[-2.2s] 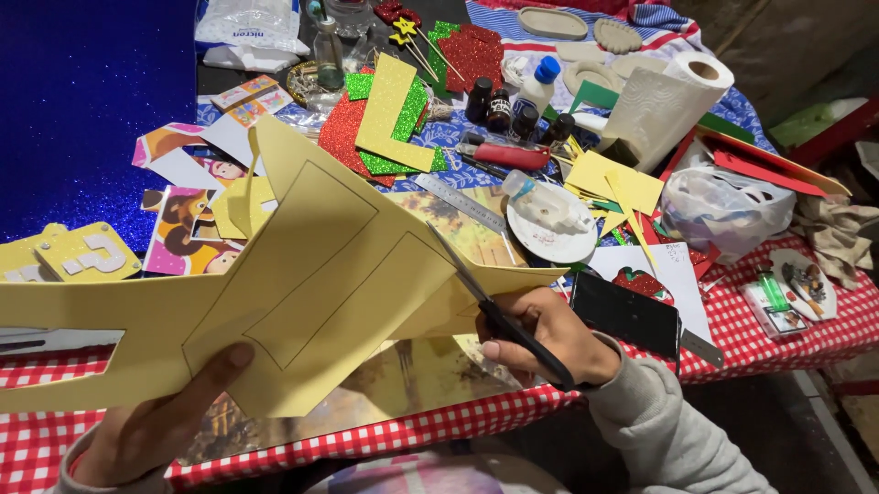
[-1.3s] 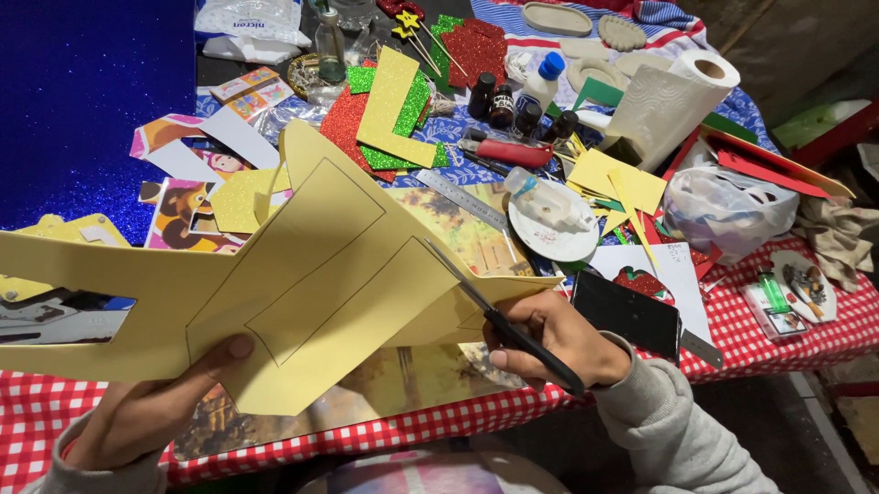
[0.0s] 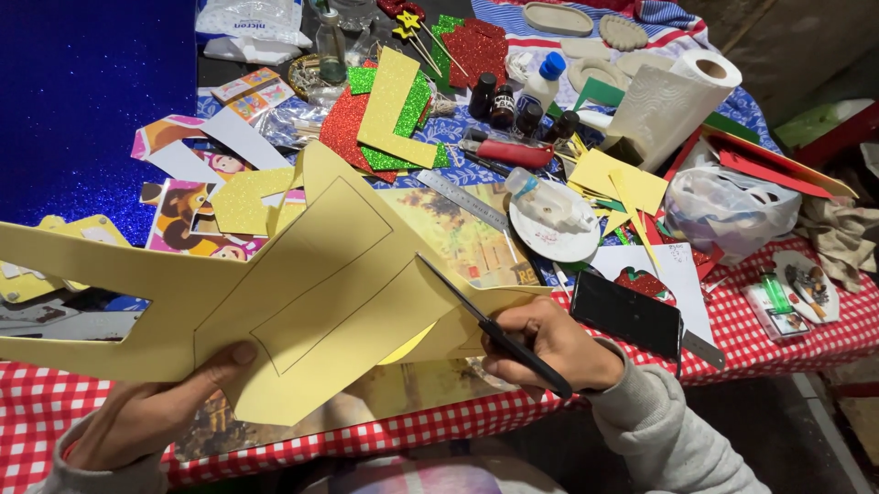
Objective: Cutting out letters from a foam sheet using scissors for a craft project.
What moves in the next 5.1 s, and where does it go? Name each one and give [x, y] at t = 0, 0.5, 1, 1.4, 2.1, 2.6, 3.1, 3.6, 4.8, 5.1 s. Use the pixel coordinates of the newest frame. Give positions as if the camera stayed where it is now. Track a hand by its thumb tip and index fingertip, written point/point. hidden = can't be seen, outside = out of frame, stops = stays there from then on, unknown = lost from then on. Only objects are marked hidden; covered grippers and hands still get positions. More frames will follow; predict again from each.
yellow foam sheet with traced letter: [309, 291] [314, 296] [317, 297] [302, 276] [266, 223] [293, 279] [286, 280] [288, 235] [346, 196] [344, 195]
black-handled scissors: [500, 333] [494, 335] [492, 337] [483, 336] [503, 364] [477, 359] [472, 352] [484, 349] [493, 341] [491, 342]
left hand: [231, 368]/[242, 345] [186, 356]/[198, 331] [203, 368]/[213, 339] [272, 375]/[277, 348] [345, 323]/[345, 289] [384, 330]/[396, 313] [381, 331]/[390, 316] [358, 315]/[360, 293] [361, 307]/[364, 265] [360, 310]/[363, 267]
right hand: [491, 369]/[506, 364] [484, 373]/[508, 364] [481, 371]/[504, 364] [462, 368]/[471, 367] [508, 417]/[500, 408] [451, 382]/[435, 361] [451, 374]/[436, 359] [478, 391]/[474, 379] [496, 383]/[505, 369] [494, 384]/[494, 372]

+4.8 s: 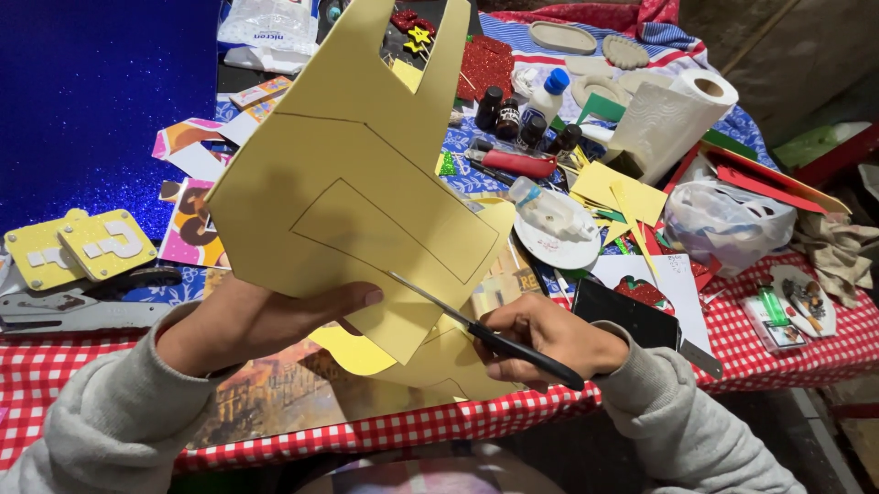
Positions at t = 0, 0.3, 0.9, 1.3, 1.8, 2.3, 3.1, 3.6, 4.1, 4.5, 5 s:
yellow foam sheet with traced letter: [357, 192] [355, 192] [359, 196] [369, 206] [379, 221] [390, 232] [386, 246] [402, 247] [420, 262] stops
black-handled scissors: [492, 338] [489, 339] [483, 341] [475, 343] [471, 347] [470, 350] [466, 358] [493, 372] [470, 362] [464, 363] [460, 362]
left hand: [367, 296]/[372, 258] [367, 299]/[370, 260] [372, 304]/[369, 262] [377, 315]/[377, 292] [387, 328]/[388, 296] [399, 341]/[403, 299] [401, 364]/[404, 312] [346, 301]/[361, 275] [373, 318]/[392, 267] [371, 318]/[389, 270] [377, 323]/[396, 278]
right hand: [494, 378]/[503, 366] [492, 378]/[492, 367] [495, 376]/[492, 361] [489, 376]/[486, 363] [479, 378]/[481, 370] [476, 381]/[475, 375] [477, 395]/[479, 379] [497, 413]/[484, 403] [472, 402]/[469, 389] [463, 402]/[465, 389] [454, 395]/[465, 386]

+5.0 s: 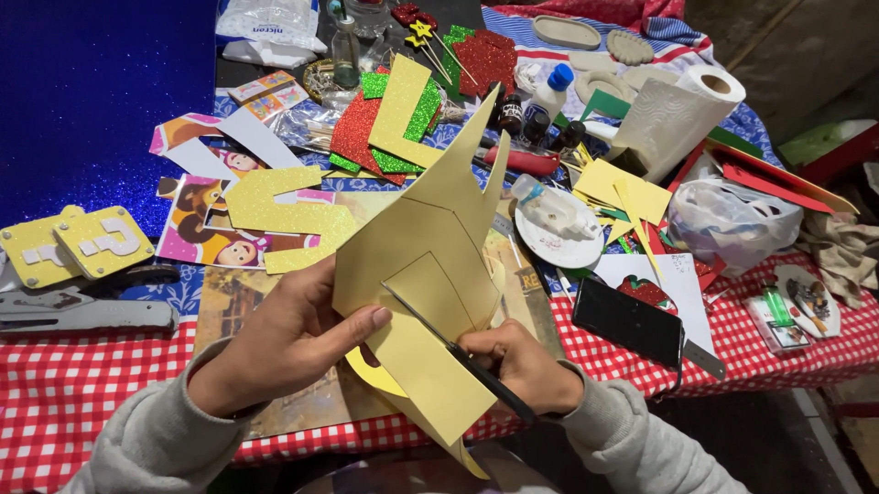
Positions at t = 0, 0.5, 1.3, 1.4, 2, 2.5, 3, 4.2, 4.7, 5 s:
yellow foam sheet with traced letter: [423, 258] [424, 261] [426, 285] [426, 285] [430, 289] [430, 290] [383, 244] [429, 278] stops
black-handled scissors: [463, 357] [459, 359] [462, 367] [462, 368] [461, 365] [460, 365] [541, 352] [464, 383] [457, 387] [456, 387]
left hand: [379, 318]/[399, 271] [383, 325]/[404, 272] [382, 257]/[413, 249] [381, 258]/[416, 249] [385, 259]/[423, 247] [383, 261]/[419, 250] [310, 245]/[344, 231] [428, 330]/[403, 291] [431, 333]/[411, 294] [431, 333]/[413, 296]
right hand: [457, 389]/[468, 381] [454, 390]/[467, 384] [465, 403]/[441, 388] [464, 406]/[438, 389] [460, 399]/[432, 382] [463, 400]/[434, 383] [528, 387]/[516, 373] [450, 414]/[446, 411] [442, 413]/[437, 407] [440, 408]/[441, 407]

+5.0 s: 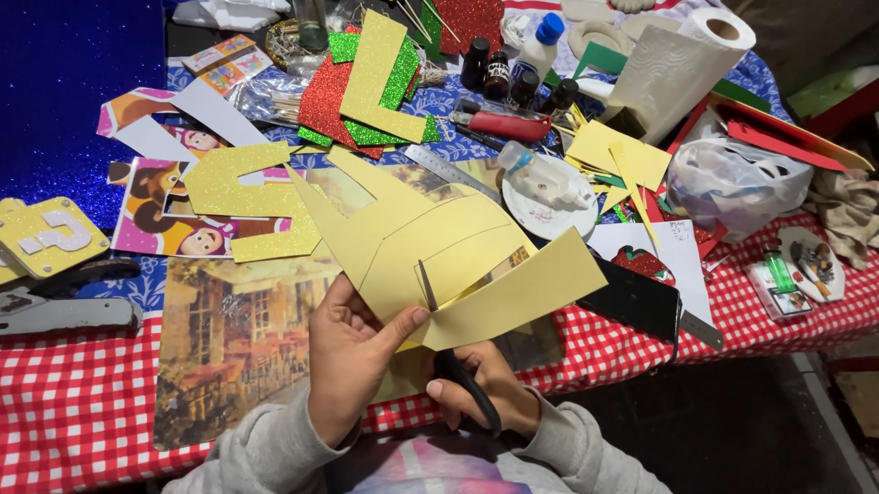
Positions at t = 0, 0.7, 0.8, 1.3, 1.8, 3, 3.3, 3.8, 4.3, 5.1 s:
yellow foam sheet with traced letter: [423, 252] [425, 257] [424, 257] [425, 257] [425, 257] [421, 260] [418, 264] [433, 267] stops
black-handled scissors: [449, 364] [452, 367] [452, 367] [449, 368] [447, 367] [445, 372] [444, 374] [469, 385] [473, 388] [482, 383]
left hand: [421, 311]/[400, 272] [421, 320]/[402, 278] [421, 319]/[402, 278] [422, 320]/[403, 277] [421, 321]/[401, 281] [399, 302]/[385, 270] [362, 250]/[386, 236] [396, 294]/[399, 269] [399, 291]/[397, 276] [410, 321]/[397, 295]
right hand: [433, 386]/[435, 385] [437, 391]/[433, 378] [437, 390]/[434, 381] [431, 386]/[424, 372] [428, 383]/[423, 373] [436, 389]/[418, 369] [436, 395]/[415, 372] [437, 396]/[426, 371] [451, 400]/[430, 362] [445, 392]/[436, 383]

